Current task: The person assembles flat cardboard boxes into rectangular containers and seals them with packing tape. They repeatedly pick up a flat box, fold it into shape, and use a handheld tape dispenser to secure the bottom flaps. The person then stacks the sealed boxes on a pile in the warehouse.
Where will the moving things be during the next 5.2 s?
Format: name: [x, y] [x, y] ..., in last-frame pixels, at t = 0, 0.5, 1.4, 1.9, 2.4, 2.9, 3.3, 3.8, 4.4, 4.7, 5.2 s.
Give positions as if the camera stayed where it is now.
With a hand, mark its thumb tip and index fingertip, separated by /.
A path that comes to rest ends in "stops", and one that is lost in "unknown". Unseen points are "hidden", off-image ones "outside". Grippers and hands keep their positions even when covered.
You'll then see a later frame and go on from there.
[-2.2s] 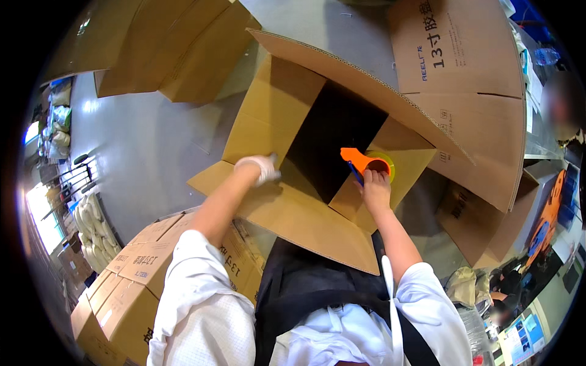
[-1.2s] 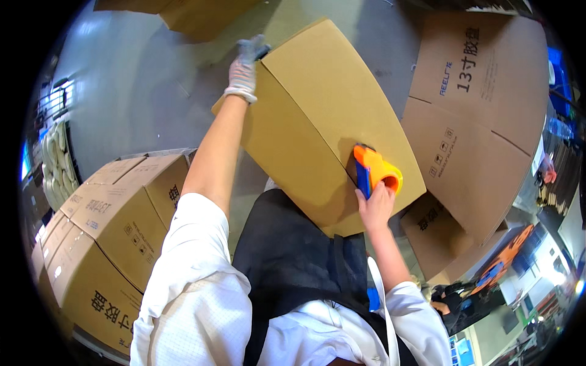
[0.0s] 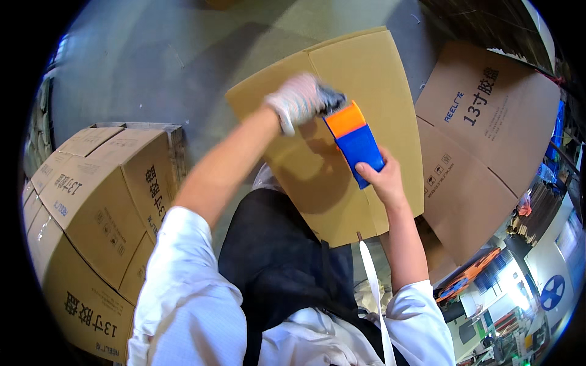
orange and blue tape dispenser: [353, 142] [339, 120] [387, 274] [354, 229] [389, 226] [436, 145] [410, 212] [398, 247] [482, 247] [469, 253] [418, 279]
brown printed cardboard box: [334, 133] [333, 132] [334, 155] [327, 143] [327, 133] [259, 74] [282, 44] stops
brown printed cardboard box: [476, 151] [476, 151] [476, 151] [476, 151] [476, 151] [476, 151] [476, 151] [469, 164] [465, 124] [435, 163] [392, 208]
left hand: [335, 95]/[329, 96] [294, 52]/[287, 45] [361, 163]/[380, 144] [365, 174]/[385, 157] [311, 48]/[296, 31] [122, 176]/[126, 164] [267, 183]/[265, 173] [523, 180]/[524, 148] [499, 139]/[500, 120] [461, 182]/[470, 156] [364, 249]/[369, 217]
right hand: [356, 163]/[360, 147] [339, 132]/[348, 129] [389, 284]/[392, 280] [359, 220]/[359, 225] [383, 221]/[377, 220] [411, 154]/[422, 148] [406, 219]/[405, 212] [395, 258]/[397, 255] [469, 253]/[478, 250] [449, 258]/[460, 250] [399, 282]/[408, 279]

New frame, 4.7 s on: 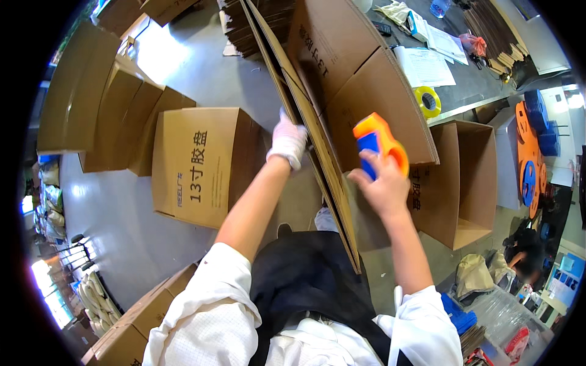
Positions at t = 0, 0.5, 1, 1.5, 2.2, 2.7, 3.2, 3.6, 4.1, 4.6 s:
orange and blue tape dispenser: [379, 145] [362, 222] [434, 219] [382, 267] [376, 265] [458, 288] [375, 289] [356, 276] [346, 267] [347, 265]
brown printed cardboard box: [307, 133] [294, 188] [311, 207] [332, 245] [339, 253] [354, 252] [341, 253] [335, 248] stops
left hand: [302, 122]/[286, 104] [270, 236]/[255, 213] [305, 309]/[291, 293] [329, 342]/[327, 332] [318, 251]/[317, 244] [299, 219]/[306, 208] [317, 189]/[315, 182] [324, 195]/[317, 186] [337, 242]/[339, 248] [340, 239]/[340, 251]
right hand: [353, 173]/[366, 154] [350, 242]/[351, 232] [427, 244]/[432, 232] [373, 280]/[386, 272] [366, 278]/[381, 267] [452, 300]/[462, 288] [359, 296]/[375, 288] [369, 284]/[368, 267] [355, 274]/[355, 271] [355, 270]/[356, 272]

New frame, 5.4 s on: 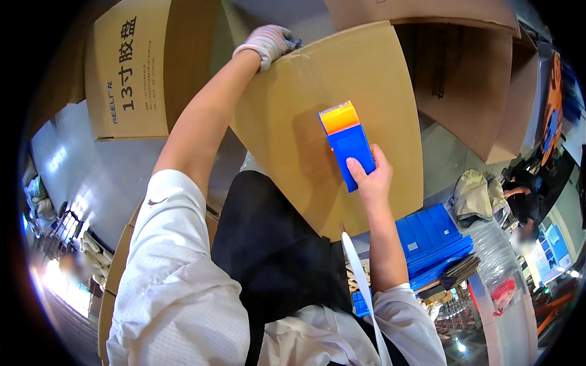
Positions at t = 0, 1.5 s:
orange and blue tape dispenser: [347, 144] [360, 220]
brown printed cardboard box: [330, 124] [328, 153]
left hand: [296, 42]/[286, 36] [309, 50]/[327, 30]
right hand: [347, 158]/[359, 156] [362, 218]/[364, 218]

